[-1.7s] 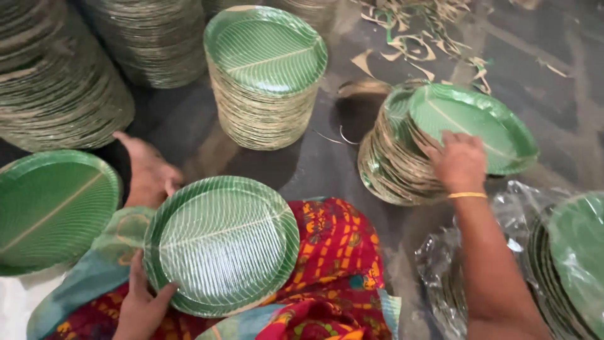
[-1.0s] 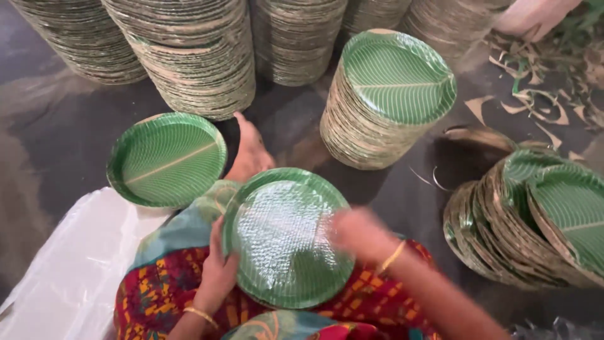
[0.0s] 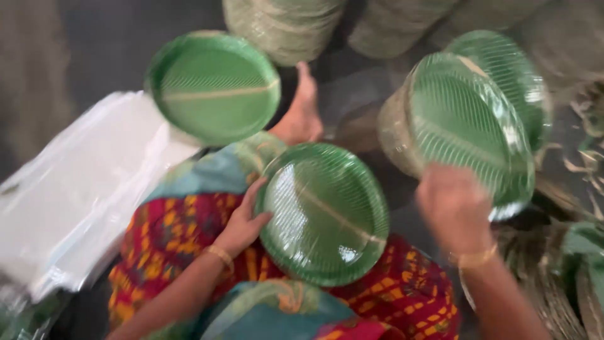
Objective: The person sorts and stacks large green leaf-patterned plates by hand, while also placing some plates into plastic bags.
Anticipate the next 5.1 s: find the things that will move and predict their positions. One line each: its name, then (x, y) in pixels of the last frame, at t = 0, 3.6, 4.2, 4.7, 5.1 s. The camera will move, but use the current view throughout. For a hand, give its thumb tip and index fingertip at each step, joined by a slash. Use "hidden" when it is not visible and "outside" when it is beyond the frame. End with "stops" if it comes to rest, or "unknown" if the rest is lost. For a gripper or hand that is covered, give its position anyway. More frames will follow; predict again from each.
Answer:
small stack of green leaf-patterned plates: (323, 214) outside stops
clear plastic bag: hidden (233, 196) (279, 230) (268, 241) (312, 194)
left hand: (271, 214)/(265, 179) (311, 234)/(310, 227) (321, 294)/(318, 275) (323, 263)/(320, 257) (286, 121)/(288, 125)

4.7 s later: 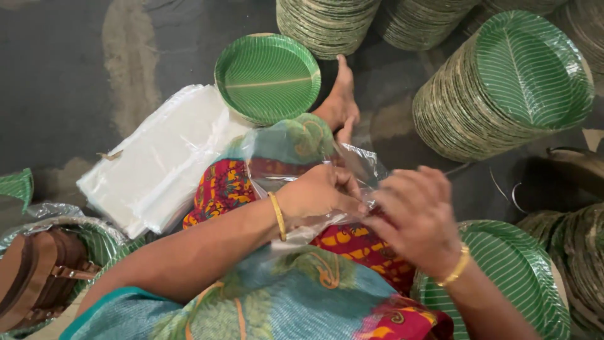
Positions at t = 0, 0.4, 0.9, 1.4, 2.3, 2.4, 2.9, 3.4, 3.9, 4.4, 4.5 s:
small stack of green leaf-patterned plates: (495, 283) (495, 283) (495, 283) (495, 283) (495, 283) (495, 283) (495, 283) (523, 307) (436, 224) (466, 268) (518, 263)
clear plastic bag: (311, 184) (349, 152) (349, 162) (327, 186) (371, 155) (379, 155) (424, 170) (473, 247) (392, 234) (404, 235) (431, 228)
clear plastic film piece: hidden hidden hidden hidden hidden hidden hidden (420, 176) (417, 182) (414, 188) (414, 188)
left hand: (361, 207)/(357, 203) (329, 75)/(330, 81) (366, 178)/(364, 175) (365, 180)/(360, 173) (324, 131)/(342, 121) (347, 137)/(367, 126) (344, 133)/(356, 128) (393, 261)/(415, 265) (294, 210)/(307, 198) (364, 219)/(384, 207) (357, 191)/(372, 172)
right hand: (374, 209)/(383, 190) (359, 235)/(349, 220) (405, 182)/(404, 176) (375, 183)/(385, 170) (478, 166)/(480, 172) (454, 172)/(458, 161) (490, 203)/(503, 192) (559, 295)/(554, 295) outside/(505, 336) (418, 297)/(424, 273) (482, 324)/(492, 303)

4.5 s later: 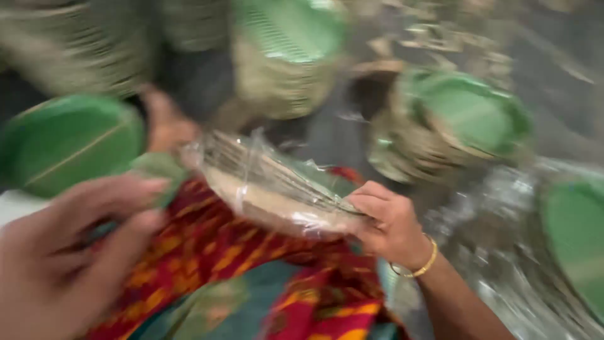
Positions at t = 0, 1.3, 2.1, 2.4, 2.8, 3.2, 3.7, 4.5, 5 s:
small stack of green leaf-patterned plates: (278, 187) (578, 240) hidden hidden hidden hidden hidden hidden hidden
clear plastic bag: (278, 187) (560, 227) hidden hidden hidden hidden hidden hidden hidden
small stack of green leaf-patterned plates: hidden (285, 10) (277, 27) (181, 110) (201, 217) (145, 193) (227, 218) (219, 201) (210, 202)
green leaf-patterned plate: hidden hidden (285, 29) (219, 116) (235, 206) (235, 160) (479, 115) hidden hidden
green leaf-patterned plate: hidden hidden hidden hidden hidden hidden (287, 27) (260, 182) (302, 168)
left hand: (152, 215)/(155, 189) (234, 194)/(236, 190) (204, 219)/(208, 216) (220, 181)/(200, 149) (215, 207)/(212, 172) (125, 224)/(116, 217) (163, 246)/(147, 225) (230, 212)/(223, 178) (215, 216)/(202, 184)
right hand: (354, 228)/(349, 208) (557, 185)/(566, 182) (294, 74)/(299, 77) (245, 168)/(242, 161) (246, 192)/(234, 195) (278, 192)/(265, 185) (368, 141)/(373, 135) (265, 223)/(257, 225) (340, 185)/(337, 184)

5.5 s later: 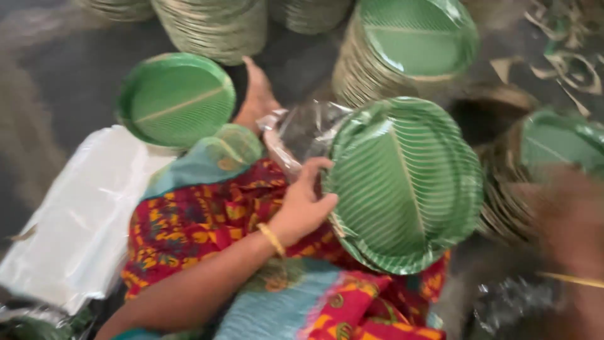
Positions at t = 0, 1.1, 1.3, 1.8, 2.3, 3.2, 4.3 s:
small stack of green leaf-patterned plates: (404, 184) (447, 248) (452, 244) (449, 246) (449, 243) (447, 253) (457, 256)
left hand: (332, 197)/(328, 164) (428, 179)/(423, 174) (423, 192)/(426, 170) (391, 207)/(397, 179) (387, 221)/(401, 183) (383, 240)/(399, 200) (400, 239)/(401, 218)
right hand: (481, 195)/(486, 174) (392, 240)/(401, 206) (416, 205)/(444, 183) (418, 213)/(433, 192) (434, 187)/(459, 173) (415, 195)/(432, 176) (435, 200)/(462, 182)

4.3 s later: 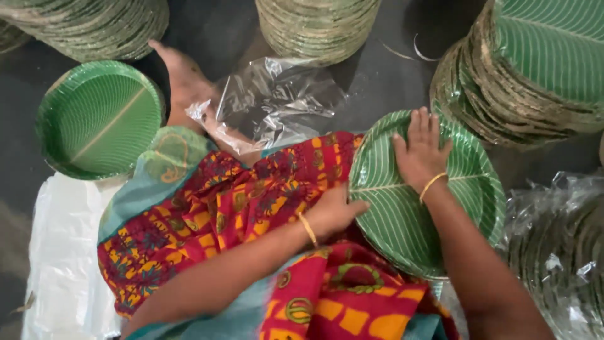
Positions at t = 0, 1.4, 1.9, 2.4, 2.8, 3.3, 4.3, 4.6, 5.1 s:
small stack of green leaf-patterned plates: (427, 194) (423, 206) (421, 204) (421, 206) (425, 206) (423, 209) (427, 203) (414, 199) (411, 193)
left hand: (364, 197)/(362, 173) (357, 177)/(351, 172) (358, 173)/(353, 175) (356, 146)/(360, 152) (335, 116)/(331, 121) (372, 140)/(367, 143) (276, 91)/(268, 97) (353, 182)/(338, 160) (350, 199)/(354, 160)
right hand: (392, 142)/(414, 114) (355, 183)/(355, 145) (361, 178)/(364, 141) (363, 174)/(370, 139) (365, 173)/(375, 138) (367, 175)/(377, 140) (367, 170)/(378, 134) (373, 147)/(392, 119) (379, 136)/(399, 110)

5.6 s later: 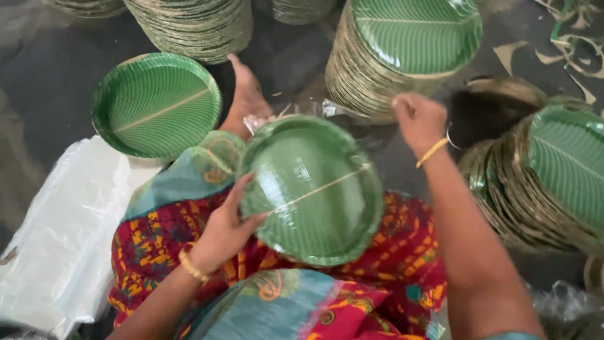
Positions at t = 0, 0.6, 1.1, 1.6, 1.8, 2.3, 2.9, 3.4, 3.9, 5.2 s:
small stack of green leaf-patterned plates: (311, 189) (279, 196) (281, 193) (305, 200) (302, 200) (299, 204) (289, 207) (297, 194) (409, 202) (436, 270)
green leaf-patterned plate: (415, 24) (414, 32) (278, 177) (298, 199) (294, 199) (293, 204) hidden hidden hidden hidden
green leaf-patterned plate: (157, 106) (157, 106) (157, 106) (157, 106) (170, 106) (164, 107) (293, 201) (299, 189) (410, 197) (443, 269)
left hand: (266, 218)/(253, 174) (238, 227)/(222, 191) (249, 218)/(227, 184) (218, 194)/(203, 169) (183, 161)/(187, 150) (169, 147)/(171, 145) (257, 260)/(263, 248) (258, 214)/(252, 201) (355, 199)/(358, 192) (396, 231)/(390, 214)
right hand: (393, 103)/(395, 101) (397, 70)/(403, 69) (287, 241)/(283, 232) (300, 224)/(293, 183) (297, 227)/(290, 185) (294, 230)/(287, 188) (325, 198)/(325, 173) (313, 212)/(310, 186) (383, 216)/(377, 214) (395, 256)/(417, 222)

